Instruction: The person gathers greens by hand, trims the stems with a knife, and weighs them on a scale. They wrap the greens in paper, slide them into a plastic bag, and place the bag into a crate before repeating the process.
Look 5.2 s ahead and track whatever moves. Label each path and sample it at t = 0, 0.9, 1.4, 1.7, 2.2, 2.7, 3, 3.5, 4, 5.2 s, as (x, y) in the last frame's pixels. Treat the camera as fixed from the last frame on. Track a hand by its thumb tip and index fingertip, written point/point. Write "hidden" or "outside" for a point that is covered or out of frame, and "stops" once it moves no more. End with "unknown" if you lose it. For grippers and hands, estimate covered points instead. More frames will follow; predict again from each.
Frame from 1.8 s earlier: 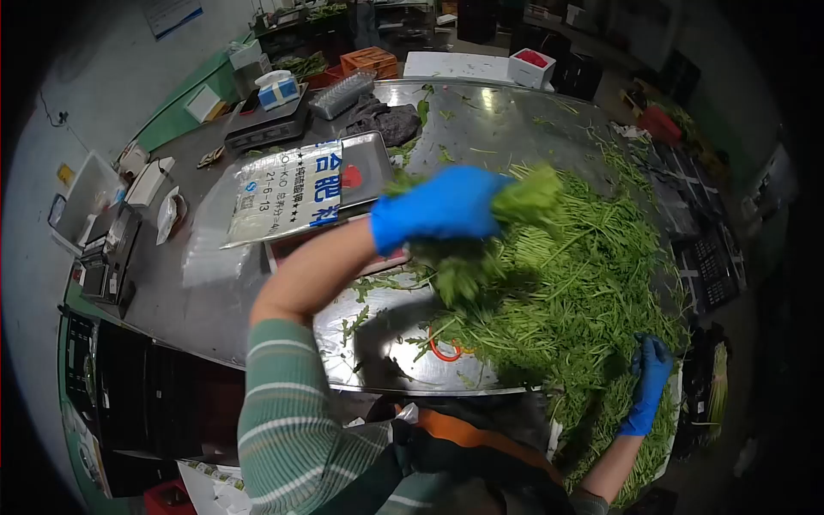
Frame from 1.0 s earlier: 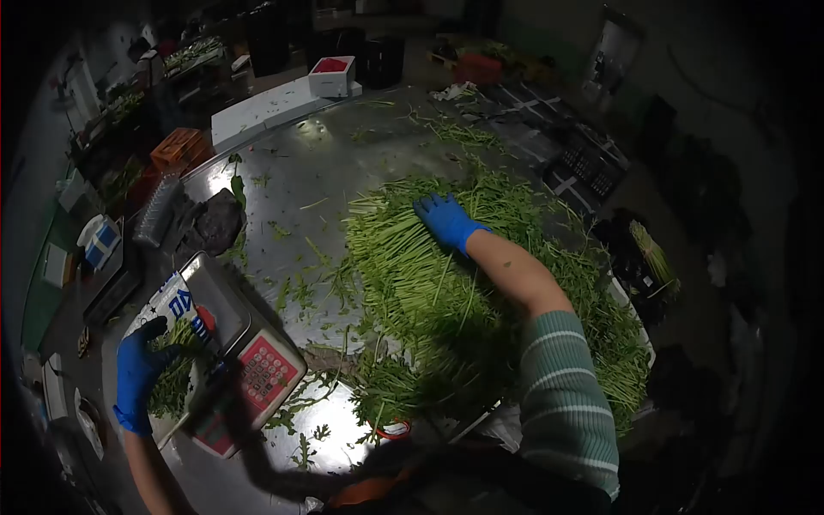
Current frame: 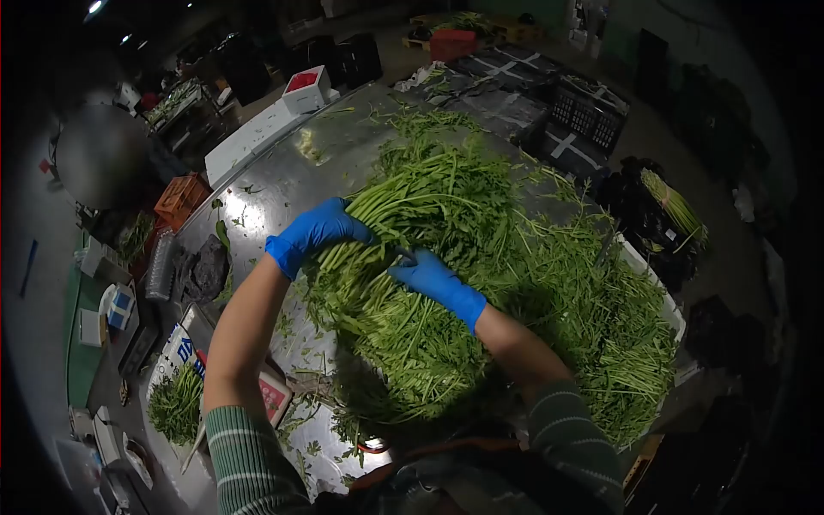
large bunch of leafy greens: (412, 206) (306, 47) (479, 230) (549, 304) (530, 445) (583, 274) (694, 292) (633, 350) (628, 353) (674, 296)
left hand: (369, 241)/(366, 227) (240, 146)/(267, 139) (436, 319)/(433, 260) (467, 368)/(524, 297) (518, 442)/(570, 407) (544, 251)/(551, 229) (684, 277)/(679, 261) (624, 336)/(624, 326) (622, 316)/(621, 305) (580, 336)/(582, 300)
right hand: (387, 274)/(387, 258) (398, 248)/(402, 246) (479, 265)/(457, 250) (546, 331)/(515, 319) (515, 443)/(500, 429) (549, 400)/(552, 401) (578, 417)/(584, 412) (640, 376)/(647, 372) (611, 373)/(611, 372) (668, 324)/(669, 309)

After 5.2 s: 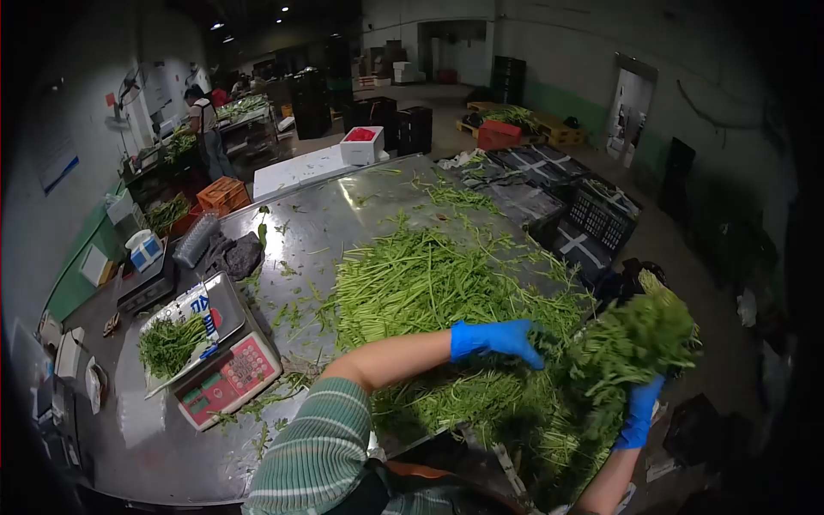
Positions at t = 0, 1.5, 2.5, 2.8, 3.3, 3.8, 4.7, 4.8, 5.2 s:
large bunch of leafy greens: (631, 345) (572, 397) (579, 386) (593, 360) (576, 353) (593, 359) (585, 347) (597, 353) (573, 346)
left hand: (538, 360)/(545, 335) (531, 392)/(562, 381) (552, 361)/(567, 345) (507, 336)/(510, 326) (560, 339)/(561, 271) (525, 292)/(526, 279) (554, 334)/(555, 315) (522, 302)/(514, 292) (548, 352)/(544, 345)
right hand: (624, 369)/(626, 357) (572, 386)/(569, 370) (592, 364)/(589, 357) (612, 370)/(625, 337) (588, 363)/(603, 332) (595, 376)/(601, 360) (586, 368)/(600, 348) (598, 369)/(602, 355) (580, 361)/(585, 347)

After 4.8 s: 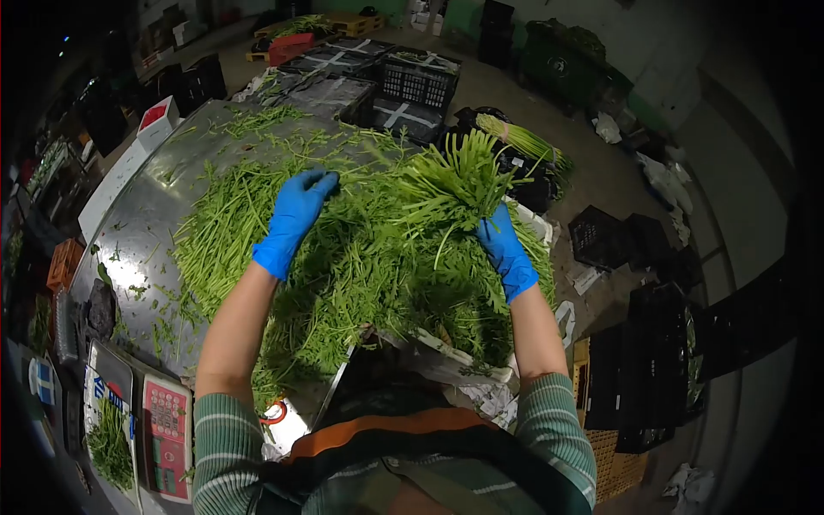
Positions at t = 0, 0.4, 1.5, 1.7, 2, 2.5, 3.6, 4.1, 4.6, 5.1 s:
large bunch of leafy greens: (457, 200) (426, 202) (427, 202) (424, 208) (476, 235) (346, 210) (217, 366) (86, 466) (95, 486) (95, 484)
left hand: (346, 183)/(336, 178) (400, 220)/(393, 215) (397, 216)/(395, 197) (373, 227)/(367, 217) (336, 236)/(338, 217) (350, 208)/(362, 202) (216, 335)/(192, 303) (92, 436)/(77, 423) unknown
right hand: (467, 215)/(464, 199) (443, 215)/(441, 200) (437, 224)/(453, 201) (446, 222)/(460, 200) (501, 247)/(502, 236) (385, 241)/(372, 202) (243, 187)/(234, 186) (218, 343)/(209, 330) (146, 409)/(126, 398) (143, 448)/(131, 446)

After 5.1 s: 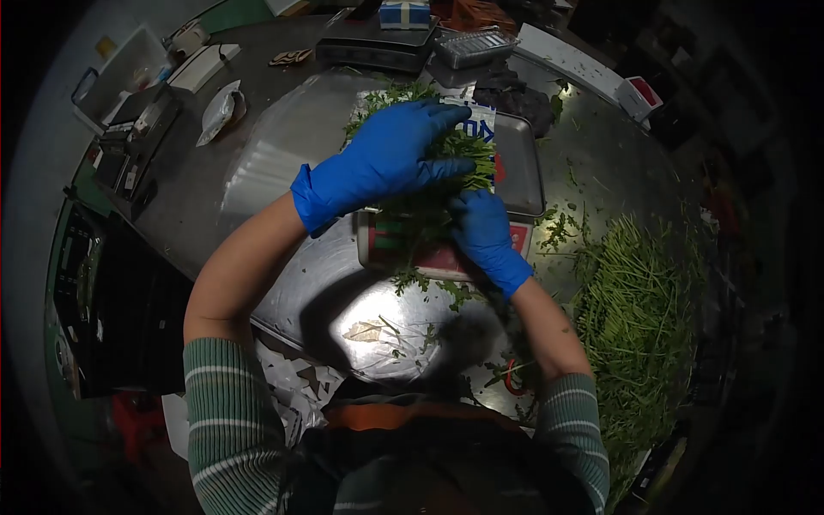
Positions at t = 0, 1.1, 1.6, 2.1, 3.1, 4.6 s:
white printed wrapping sheet: (444, 148) (433, 151) (441, 146) (426, 143) (210, 172) (173, 299)
large bunch of leafy greens: (418, 161) (426, 152) (432, 121) (431, 115) hidden hidden
clear plastic bag: hidden hidden hidden hidden (266, 165) (198, 257)
left hand: (462, 165)/(468, 111) (448, 157)/(451, 86) (445, 159)/(451, 141) (447, 117)/(438, 107) (203, 180)/(190, 157) (200, 302)/(191, 267)
right hand: (455, 226)/(451, 205) (434, 230)/(442, 208) (467, 170)/(481, 143) (436, 166)/(452, 133) (301, 189)/(299, 180) (185, 259)/(189, 252)

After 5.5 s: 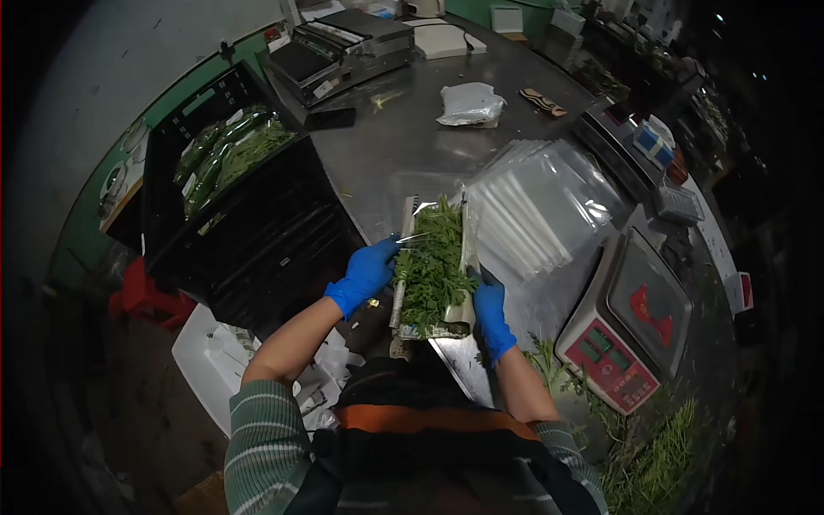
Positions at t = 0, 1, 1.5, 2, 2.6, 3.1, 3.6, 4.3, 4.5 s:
white printed wrapping sheet: (435, 268) (434, 235) (697, 81) (659, 249) stops
large bunch of leafy greens: (433, 264) (442, 209) (488, 175) (448, 227) (450, 232) (441, 246) (438, 245) (424, 218) (403, 210)
clear plastic bag: (435, 251) (429, 224) (486, 191) (449, 231) (449, 239) (441, 244) (439, 244) (427, 217) (405, 208)
left hand: (392, 261)/(404, 239) (412, 171)/(433, 157) (471, 129)/(510, 113) (464, 290)/(478, 260) (410, 318)/(452, 294) (404, 319)/(420, 315) (392, 255)/(398, 268) (368, 230)/(389, 216) (363, 228)/(385, 209)
right hand: (469, 272)/(472, 262) (501, 239)/(464, 220) (750, 199)/(758, 187) (537, 285)/(533, 271) (462, 325)/(463, 322) (476, 313)/(460, 297) (476, 268)/(472, 275) (389, 256)/(388, 246) (377, 292)/(372, 276)

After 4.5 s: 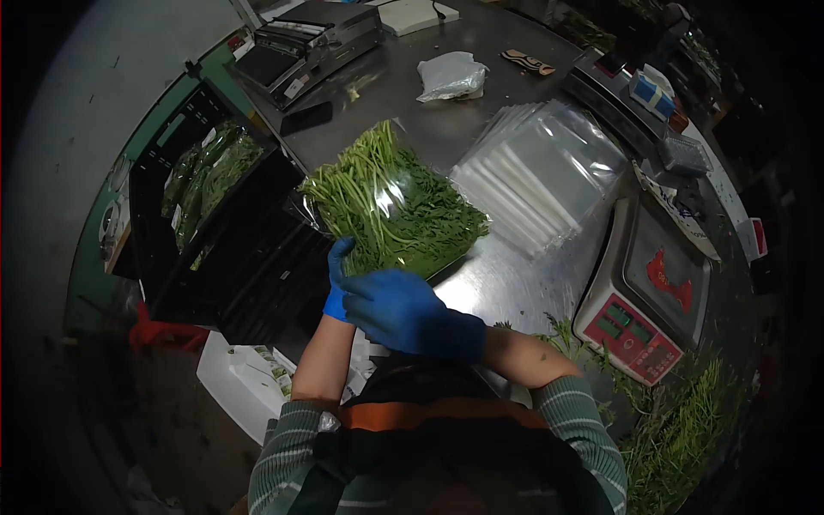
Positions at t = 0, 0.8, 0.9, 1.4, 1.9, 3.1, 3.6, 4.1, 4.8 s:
white printed wrapping sheet: (676, 210) (682, 195) (678, 200) (682, 197) (674, 275) (684, 299) (684, 299) (684, 299) hidden
large bunch of leafy greens: (393, 206) (198, 149) (166, 171) (213, 173) hidden hidden hidden hidden hidden
clear plastic bag: (393, 206) (186, 154) (157, 175) (216, 168) hidden hidden hidden hidden hidden
large bunch of leafy greens: hidden hidden hidden hidden hidden (681, 465) (672, 470) (695, 468) (713, 481)
left hand: (350, 238)/(371, 212) (153, 195)/(162, 181) (124, 207)/(132, 196) (204, 164)/(198, 137) (574, 258)/(625, 252) (663, 459)/(693, 442) (676, 452)/(693, 443) (700, 464)/(707, 449) unknown
right hand: (373, 308)/(364, 294) (647, 206)/(660, 197) (645, 206)/(659, 193) (665, 225)/(666, 223) (670, 362)/(679, 346) outside (652, 494)/(657, 492) (673, 479)/(676, 473) (675, 466)/(680, 461)

